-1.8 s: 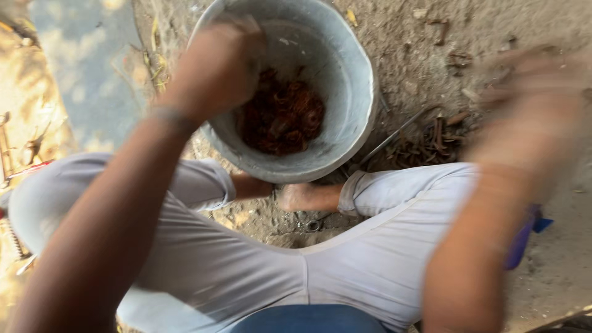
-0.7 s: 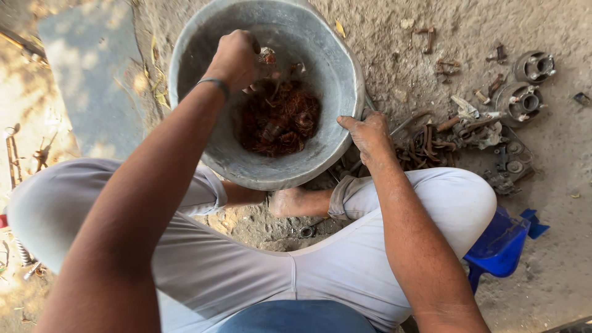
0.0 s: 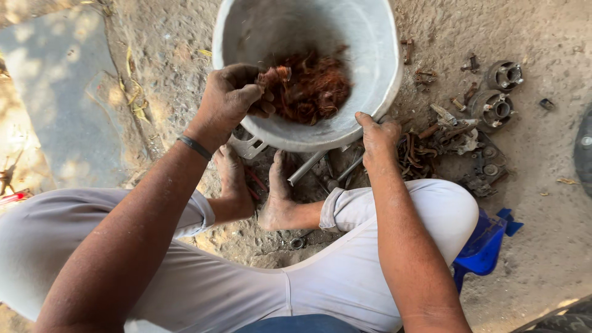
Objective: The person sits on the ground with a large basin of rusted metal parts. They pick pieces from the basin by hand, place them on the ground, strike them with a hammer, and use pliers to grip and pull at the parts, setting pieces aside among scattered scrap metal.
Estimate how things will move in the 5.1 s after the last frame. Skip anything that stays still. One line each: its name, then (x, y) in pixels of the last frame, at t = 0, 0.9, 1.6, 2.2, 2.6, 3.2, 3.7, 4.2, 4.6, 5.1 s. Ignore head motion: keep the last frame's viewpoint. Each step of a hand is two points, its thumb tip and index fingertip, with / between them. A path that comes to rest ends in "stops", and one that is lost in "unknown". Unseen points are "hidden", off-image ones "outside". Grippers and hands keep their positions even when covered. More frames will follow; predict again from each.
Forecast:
large grey metal basin: (307, 60) (315, 70) stops
small copper wire coil: (275, 78) (295, 89) (284, 84) (302, 104) (314, 103) (322, 105) (309, 93) (311, 104) (315, 104) (316, 96)
left hand: (258, 88)/(263, 69) (276, 102)/(287, 87) (278, 83)/(273, 82) (298, 102)/(297, 106) (278, 88)/(278, 95) (313, 109)/(319, 92) (304, 96)/(313, 80) (306, 104)/(308, 91) (322, 91)/(319, 79) (300, 83)/(304, 68)
right hand: (357, 113)/(364, 107) (317, 103)/(318, 89) (326, 107)/(322, 102) (311, 102)/(308, 103) (329, 96)/(326, 101) (328, 97)/(328, 95) (319, 109)/(329, 77) (309, 111)/(306, 91) (312, 89)/(314, 80) (321, 95)/(319, 81)

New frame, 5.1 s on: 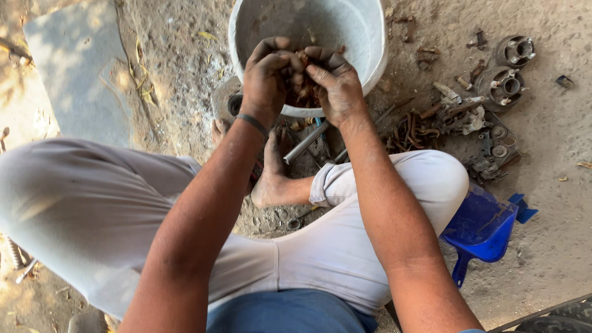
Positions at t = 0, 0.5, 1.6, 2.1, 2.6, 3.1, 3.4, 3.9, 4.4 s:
large grey metal basin: (308, 42) (308, 42) (314, 42) (322, 36) (316, 40) (316, 50) stops
small copper wire coil: (300, 61) (299, 67) (236, 100) (259, 98) stops
left hand: (285, 50)/(289, 34) (313, 75)/(306, 55) (243, 99)/(234, 90) (272, 101)/(256, 89) (271, 106)/(257, 96) (270, 104)/(253, 94) (272, 92)/(253, 95) (241, 74)/(245, 92) (241, 85)/(236, 92)
right hand: (306, 61)/(304, 47) (306, 62)/(310, 50) (301, 108)/(312, 106) (333, 102)/(347, 91) (342, 91)/(354, 88) (321, 132)/(331, 129) (325, 130)/(336, 127) (361, 111)/(363, 112) (372, 109)/(377, 109)

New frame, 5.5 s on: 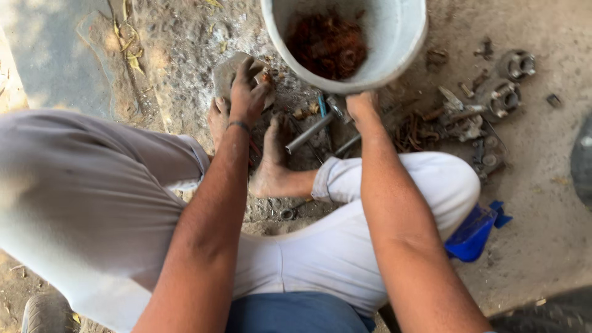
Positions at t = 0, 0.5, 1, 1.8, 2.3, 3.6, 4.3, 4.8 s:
large grey metal basin: (344, 23) (344, 23) (344, 23) (344, 23) (344, 23) (352, 26) (419, 45) (419, 45)
steel-handled hammer: (318, 126) (318, 126) (318, 126) (317, 134) (304, 127) (356, 117) (367, 116) (356, 119)
dark steel chisel: hidden (298, 97) (258, 82) (236, 86) (236, 87) (278, 38) (261, 55) (261, 68)
left hand: (271, 72)/(255, 38) (318, 121)/(312, 74) (281, 59)/(287, 54) (252, 70)/(256, 59) (251, 64)/(246, 61) (291, 36)/(281, 32) (267, 70)/(263, 59) (256, 68)/(258, 64)
right hand: (345, 93)/(348, 95) (337, 98)/(333, 99) (320, 100)/(323, 105) (312, 110)/(313, 114) (291, 130)/(292, 137) (335, 130)/(339, 139) (346, 128)/(350, 134) (336, 129)/(339, 137)

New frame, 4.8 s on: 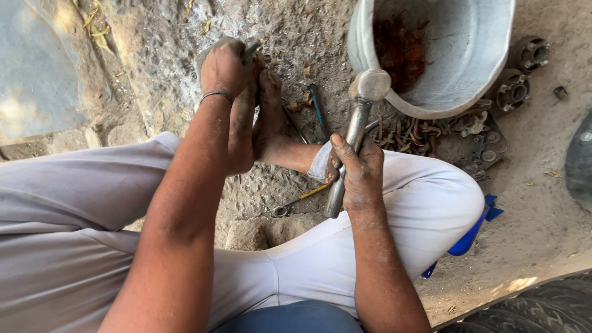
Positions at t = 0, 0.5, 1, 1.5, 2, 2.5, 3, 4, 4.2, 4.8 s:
steel-handled hammer: (358, 125) (348, 128) (350, 126) (347, 124) (298, 72) (346, 69) (347, 67) (297, 81) (361, 73) (325, 100)
dark steel chisel: (251, 52) (247, 44) (254, 48) (264, 49) (273, 53) (265, 34) (270, 41) (266, 52) (273, 55) (253, 50)
left hand: (244, 52)/(247, 47) (266, 37)/(261, 38) (266, 52)/(259, 46) (276, 53)/(269, 54) (282, 54)/(279, 53) (276, 42)/(267, 36) (281, 52)/(272, 42) (277, 59)/(274, 53) (276, 62)/(274, 56) (268, 51)/(260, 46)
right hand: (336, 136)/(339, 144) (327, 143)/(332, 146) (329, 138)/(335, 147) (318, 137)/(324, 149) (284, 74)/(294, 84) (330, 74)/(331, 89) (331, 72)/(331, 88) (286, 88)/(293, 98) (327, 95)/(320, 104) (310, 110)/(317, 121)

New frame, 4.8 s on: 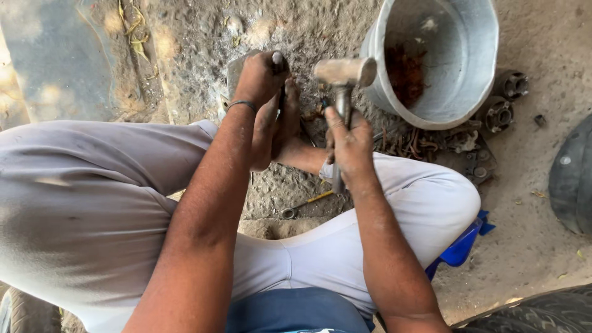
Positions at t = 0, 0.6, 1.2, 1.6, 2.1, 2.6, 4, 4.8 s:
steel-handled hammer: (343, 104) (348, 101) (312, 95) (512, 73) (429, 72) (343, 111) (357, 110) (353, 108)
dark steel chisel: (278, 63) (278, 63) (289, 66) (297, 68) (294, 69) (284, 69) (264, 47) (282, 49)
left hand: (291, 64)/(284, 60) (287, 72)/(279, 68) (296, 76)/(293, 71) (308, 73)/(302, 71) (300, 78)/(298, 66) (288, 74)/(287, 67) (278, 40)/(272, 40) (289, 54)/(285, 48)
right hand: (329, 112)/(333, 123) (334, 105)/(337, 119) (300, 99)/(311, 102) (438, 85)/(418, 86) (396, 84)/(386, 102) (325, 122)/(329, 129) (342, 115)/(342, 126) (338, 115)/(341, 127)

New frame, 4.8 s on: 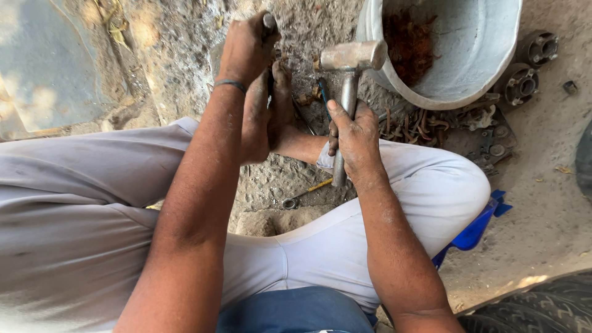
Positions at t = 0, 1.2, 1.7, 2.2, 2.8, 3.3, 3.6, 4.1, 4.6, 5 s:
steel-handled hammer: (349, 93) (343, 55) (416, 68) (480, 79) (435, 70) (439, 72) (427, 72) (351, 61) (332, 58) (353, 69)
dark steel chisel: (269, 28) (274, 29) (309, 45) (320, 53) stops
blue-painted chisel: (324, 95) (324, 95) (324, 95) (324, 87) (293, 22) (255, 36) (267, 36) (283, 46) (268, 34) (222, 19)
left hand: (278, 32)/(272, 25) (281, 36)/(275, 27) (299, 17)/(299, 23) (340, 96)/(319, 95) (294, 29)/(290, 14) (264, 40)/(251, 38) (277, 39)/(262, 24) (285, 51)/(279, 30) (280, 42)/(270, 40) (226, 20)/(228, 17)
right hand: (332, 102)/(337, 114) (322, 67)/(327, 74) (394, 75)/(395, 85) (460, 83)/(452, 101) (413, 77)/(415, 89) (417, 76)/(414, 89) (404, 76)/(404, 89) (332, 76)/(337, 82) (320, 76)/(327, 81) (336, 83)/(345, 93)

